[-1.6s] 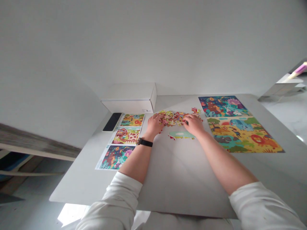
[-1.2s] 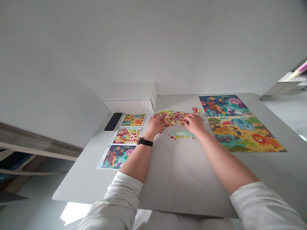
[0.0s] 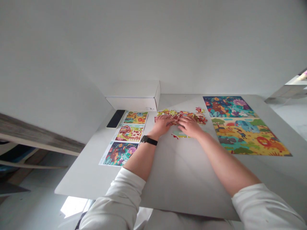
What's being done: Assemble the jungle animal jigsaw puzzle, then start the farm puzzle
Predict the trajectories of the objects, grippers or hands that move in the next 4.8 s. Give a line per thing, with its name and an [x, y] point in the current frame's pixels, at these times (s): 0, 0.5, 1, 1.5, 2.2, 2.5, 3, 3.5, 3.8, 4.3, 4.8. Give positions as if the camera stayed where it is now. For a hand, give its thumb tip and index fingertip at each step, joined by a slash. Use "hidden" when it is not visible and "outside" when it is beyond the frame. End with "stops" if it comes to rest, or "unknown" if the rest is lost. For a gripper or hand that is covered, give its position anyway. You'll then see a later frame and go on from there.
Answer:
yellow and red patterned puzzle piece: hidden hidden hidden hidden hidden hidden hidden [149, 108] [158, 118] [164, 117] hidden
left hand: [170, 123]/[174, 120] [168, 122]/[167, 118] [167, 122]/[171, 119] [168, 122]/[168, 119] [162, 123]/[162, 117] [162, 122]/[161, 117] [160, 121]/[158, 117] [148, 109]/[145, 108] [154, 118]/[154, 116] [160, 118]/[164, 114] [172, 125]/[176, 123]
right hand: [179, 126]/[175, 123] [180, 125]/[176, 122] [181, 124]/[179, 122] [183, 123]/[180, 120] [177, 128]/[173, 123] [179, 126]/[177, 123] [183, 126]/[180, 124] [184, 120]/[181, 121] [186, 118]/[184, 120] [184, 113]/[182, 114] [180, 116]/[180, 114]

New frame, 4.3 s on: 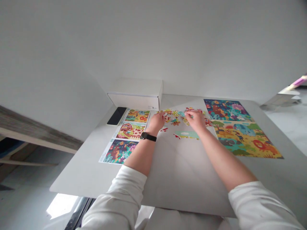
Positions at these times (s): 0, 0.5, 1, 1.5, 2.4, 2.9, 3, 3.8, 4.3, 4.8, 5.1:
left hand: [162, 118]/[166, 114] [173, 125]/[178, 123] [169, 118]/[171, 112] [170, 121]/[173, 119] [190, 129]/[194, 124] [180, 126]/[182, 122] [178, 126]/[180, 121] [182, 125]/[184, 122] [179, 126]/[182, 123] [181, 126]/[185, 124] [181, 126]/[186, 123]
right hand: [186, 114]/[183, 115] [181, 117]/[181, 115] [177, 113]/[178, 112] [194, 115]/[193, 113] [207, 116]/[202, 112] [202, 117]/[196, 115] [202, 117]/[197, 115] [196, 117]/[192, 115] [205, 118]/[202, 116] [204, 122]/[202, 118] [194, 119]/[194, 116]

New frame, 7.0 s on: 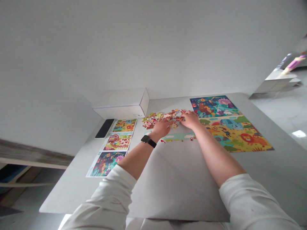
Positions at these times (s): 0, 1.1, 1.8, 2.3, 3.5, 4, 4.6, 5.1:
red barn roof puzzle piece: hidden [156, 133] [158, 139] stops
left hand: [168, 127]/[173, 123] [155, 130]/[153, 132] [158, 135]/[156, 132] [154, 136]/[156, 135] [144, 131]/[146, 127] [148, 136]/[146, 132] [149, 139]/[148, 136] [151, 139]/[153, 136]
right hand: [179, 121]/[180, 118] [166, 134]/[165, 131] [164, 141]/[159, 137] [166, 140]/[162, 138] [163, 142]/[160, 139] [162, 145]/[159, 140] stops

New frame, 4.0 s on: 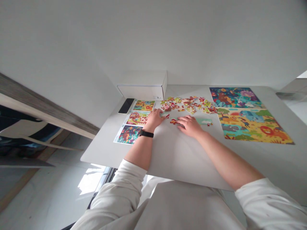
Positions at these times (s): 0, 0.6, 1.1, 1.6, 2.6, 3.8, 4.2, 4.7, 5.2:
light blue sky puzzle strip: [202, 121] [202, 121] [202, 121] [202, 121] [202, 121] [193, 121] stops
left hand: [165, 117]/[163, 113] [165, 120]/[165, 117] [167, 120]/[169, 118] [169, 121]/[170, 119] [169, 121]/[171, 119] [171, 119]/[173, 118] [173, 120]/[175, 119] [171, 119]/[174, 118] [181, 120]/[182, 121]
right hand: [178, 126]/[175, 122] [178, 126]/[175, 122] [178, 126]/[174, 122] [178, 126]/[175, 122] [178, 126]/[175, 120] [212, 120]/[209, 117] [208, 124]/[205, 122] [208, 124]/[204, 121] [214, 118]/[210, 116]

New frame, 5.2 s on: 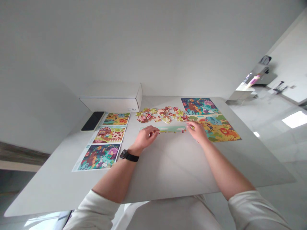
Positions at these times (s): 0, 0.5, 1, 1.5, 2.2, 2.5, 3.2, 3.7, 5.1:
left hand: [158, 132]/[160, 133] [167, 143]/[169, 145] [166, 141]/[168, 143] [165, 139]/[168, 140] [142, 121]/[140, 118] [142, 122]/[141, 119] [137, 120]/[139, 115] [136, 121]/[137, 115] [173, 126]/[172, 121]
right hand: [187, 126]/[184, 124] [185, 120]/[183, 119] [175, 118]/[174, 115] [158, 117]/[153, 115] [161, 120]/[155, 120] [165, 119]/[160, 118] [148, 117]/[149, 117] [143, 116]/[142, 114] [183, 123]/[183, 118]

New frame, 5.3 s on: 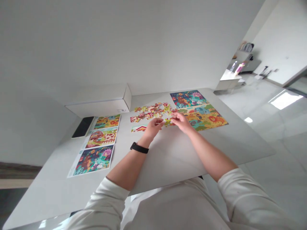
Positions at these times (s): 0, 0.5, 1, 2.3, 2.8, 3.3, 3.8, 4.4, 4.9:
light blue sky puzzle strip: [145, 128] [145, 128] [145, 128] [145, 128] [145, 128] [145, 128] [160, 123] stops
yellow-green puzzle piece: [167, 121] [168, 122] [177, 122] [175, 127] stops
left hand: [166, 121]/[163, 121] [166, 123]/[163, 125] [165, 128]/[166, 125] [172, 137]/[174, 130] [173, 137]/[175, 130] [173, 137]/[175, 130] [153, 128]/[153, 123] [144, 135]/[146, 129] [143, 134]/[145, 129]
right hand: [170, 120]/[170, 116] [170, 121]/[171, 118] [180, 119]/[179, 118] [177, 127]/[175, 125] [177, 128]/[175, 126] [177, 127]/[175, 126] [179, 125]/[172, 125] [176, 128]/[172, 126] [175, 128]/[170, 126]

